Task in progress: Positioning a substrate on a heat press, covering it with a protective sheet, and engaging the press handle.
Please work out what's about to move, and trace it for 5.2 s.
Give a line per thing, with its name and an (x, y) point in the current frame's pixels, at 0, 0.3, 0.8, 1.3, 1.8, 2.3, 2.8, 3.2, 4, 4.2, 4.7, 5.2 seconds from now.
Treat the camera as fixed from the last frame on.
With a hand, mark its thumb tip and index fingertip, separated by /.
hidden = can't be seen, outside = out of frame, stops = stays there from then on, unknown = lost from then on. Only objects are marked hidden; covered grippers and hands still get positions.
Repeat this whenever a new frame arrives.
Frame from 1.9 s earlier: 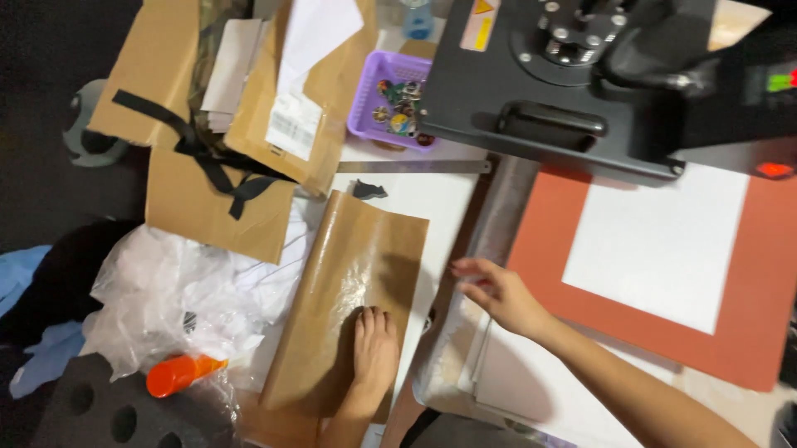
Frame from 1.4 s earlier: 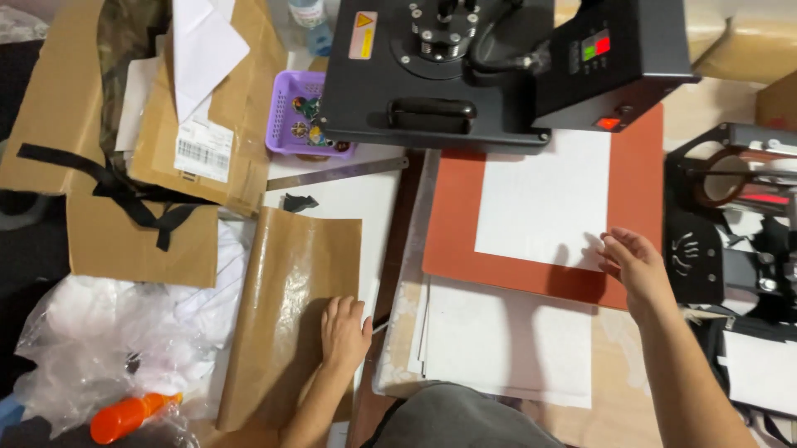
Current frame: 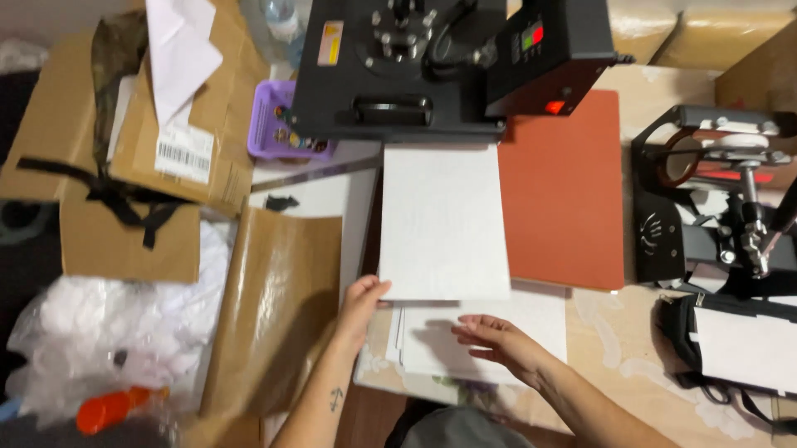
white paper sheet: (443, 221) (459, 315) (480, 357) (477, 326) (468, 310) stops
white paper sheet: hidden hidden hidden outside outside outside outside outside outside outside outside (536, 261)
left hand: (389, 284)/(383, 291) (443, 402)/(443, 377) (401, 370)/(402, 352) (401, 328)/(400, 316) (438, 302)/(436, 289) (752, 336)/(746, 322) outside/(771, 236) outside/(766, 231) outside/(788, 216) outside (749, 269)/(733, 271) (454, 291)/(451, 291)
right hand: (468, 324)/(457, 324) (517, 376)/(544, 380) (554, 372)/(546, 362) (540, 310)/(560, 323) (671, 335)/(687, 325) outside outside outside outside outside outside (592, 188)/(589, 182)

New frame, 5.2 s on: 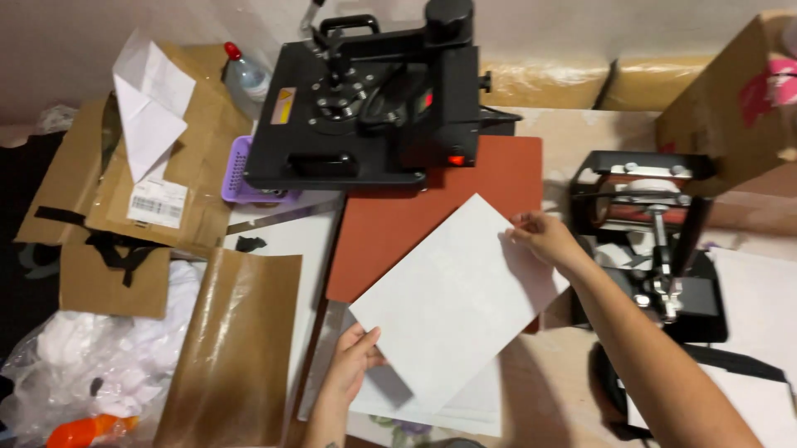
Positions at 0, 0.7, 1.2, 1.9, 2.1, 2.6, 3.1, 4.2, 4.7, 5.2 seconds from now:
white paper sheet: (458, 302) (431, 234) (430, 223) (407, 232) (407, 232) (407, 232) (407, 232) (407, 232) (407, 232) hidden
brown glossy protective sheet: (234, 351) (234, 351) (234, 351) (223, 350) (219, 344) (195, 323) (239, 304) (371, 309) (368, 293) (392, 246)
left hand: (380, 330)/(380, 330) (392, 287)/(392, 285) (374, 291)/(372, 289) (293, 341)/(279, 329) (277, 341)/(286, 339) (227, 294)/(223, 291) (301, 270)/(306, 259) (312, 328)/(315, 320) (301, 310)/(306, 296) (322, 268)/(321, 256)
right hand: (511, 232)/(512, 226) (485, 296)/(506, 279) (486, 283)/(494, 270) (453, 280)/(465, 264) (428, 286)/(440, 268) (270, 336)/(274, 300) (332, 279)/(331, 263) (511, 317)/(510, 308) (515, 293)/(514, 283) (529, 238)/(536, 229)

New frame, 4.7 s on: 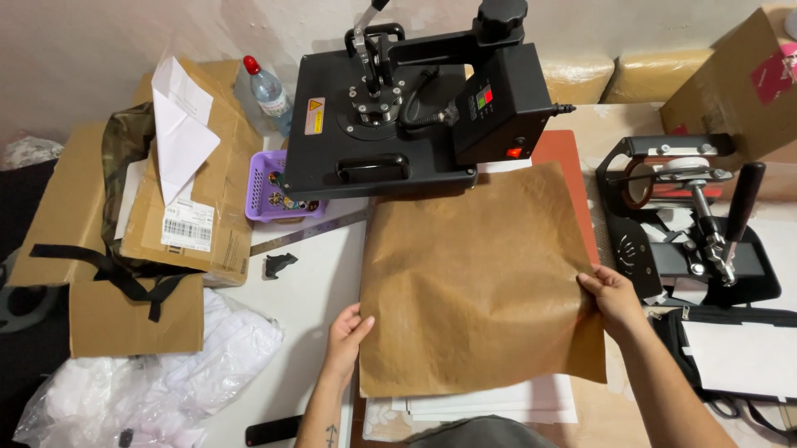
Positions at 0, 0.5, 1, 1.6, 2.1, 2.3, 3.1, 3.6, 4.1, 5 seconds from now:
brown glossy protective sheet: (479, 284) (491, 235) (492, 230) (496, 226) (499, 229) (503, 224) (513, 228) (557, 254) (557, 254) (516, 264)
black heat press swing head with lever: (375, 121) (375, 121) (375, 121) (375, 121) (375, 121) (375, 121) (379, 124) (391, 158) (413, 181) (405, 181)
left hand: (372, 319)/(372, 305) (382, 274)/(374, 264) (378, 287)/(381, 297) (389, 299)/(384, 312) (386, 297)/(376, 300) (337, 211)/(325, 202) (337, 189)/(348, 159) (404, 228)/(403, 209) (417, 246)/(423, 237) (383, 309)/(384, 310)
right hand: (580, 276)/(576, 267) (583, 222)/(587, 213) (587, 274)/(611, 262) (594, 275)/(611, 266) (591, 287)/(613, 268) (572, 302)/(580, 274) (505, 315)/(497, 302) (516, 302)/(510, 285) (481, 278)/(476, 248) (431, 258)/(430, 238)

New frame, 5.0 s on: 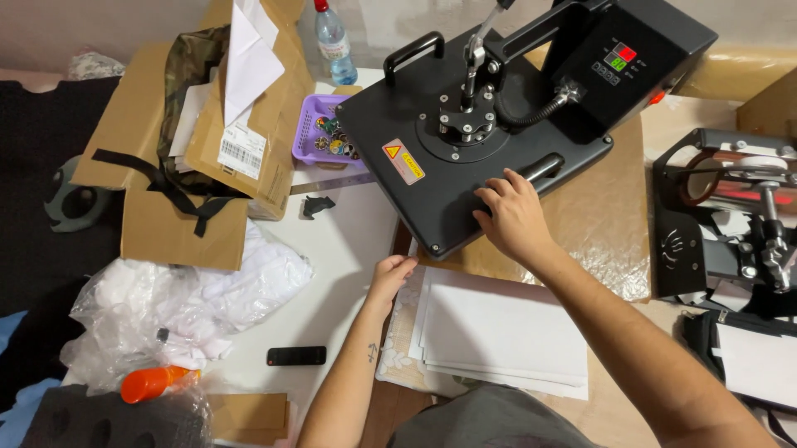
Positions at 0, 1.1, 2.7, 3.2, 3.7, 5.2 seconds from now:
brown glossy protective sheet: (573, 224) (466, 253) (508, 263) (508, 263) (508, 263) hidden
black heat press swing head with lever: (463, 134) (513, 166) (558, 173) (551, 179) (558, 171) (590, 165)
left hand: (418, 259)/(417, 261) (417, 261)/(416, 262) (471, 134)/(465, 101) (469, 133)/(464, 100) (465, 137)/(463, 104) (551, 136)/(530, 141)
right hand: (478, 214)/(479, 194) (600, 209)/(593, 191) unknown

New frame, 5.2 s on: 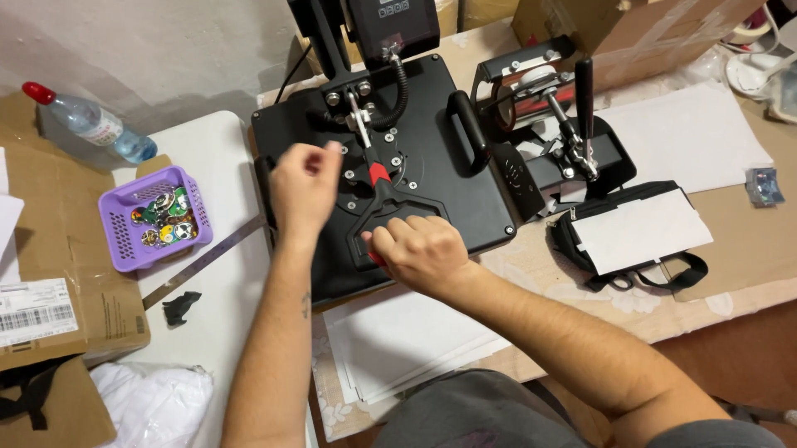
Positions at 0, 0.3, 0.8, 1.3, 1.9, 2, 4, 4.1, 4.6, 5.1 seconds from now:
black heat press swing head with lever: (374, 174) (407, 167) (419, 171) (414, 172) (419, 176) (418, 171) (371, 177) (388, 171) (411, 176) (371, 187)
small blue plastic packet: (763, 187) (763, 187) (763, 187) (763, 187) (763, 187) (763, 187) outside outside hidden hidden
left hand: (338, 150)/(325, 161) (397, 158)/(372, 158) (386, 160)/(361, 186) (369, 162)/(352, 198) (372, 168)/(354, 195) (369, 166)/(352, 193) (311, 199)/(308, 204) (335, 189)/(325, 214) (392, 167)/(377, 184) (388, 179)/(388, 182)
right hand: (377, 237)/(391, 248) (383, 249)/(393, 247) (541, 333)/(514, 282) outside (785, 144)/(777, 133) (792, 153)/(795, 143) (795, 84)/outside (781, 70)/(796, 59) (517, 197)/(501, 131) (351, 204)/(379, 157)

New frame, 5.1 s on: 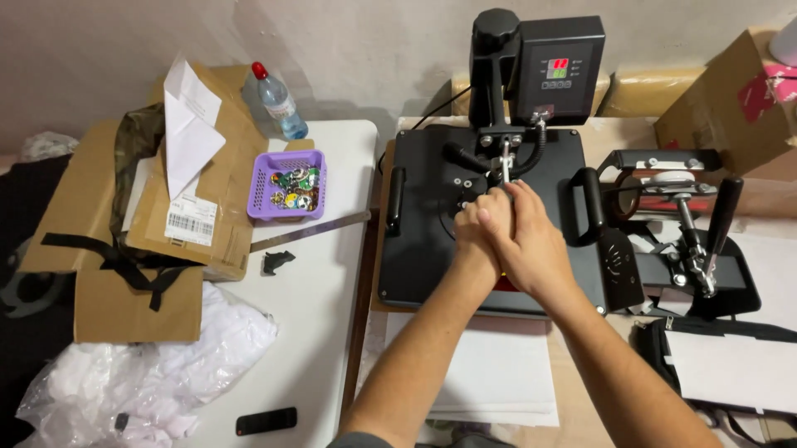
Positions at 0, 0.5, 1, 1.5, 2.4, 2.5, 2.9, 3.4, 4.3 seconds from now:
black heat press swing head with lever: (488, 209) (487, 213) (501, 217) stops
left hand: (501, 210)/(498, 212) (493, 212)/(492, 216) (494, 220)/(494, 225) (494, 224)/(490, 231) (500, 228)/(495, 238) (497, 227)/(493, 237) stops
right hand: (478, 213)/(508, 186) (474, 221)/(494, 194) (480, 225)/(497, 203) (478, 226)/(489, 208) stops

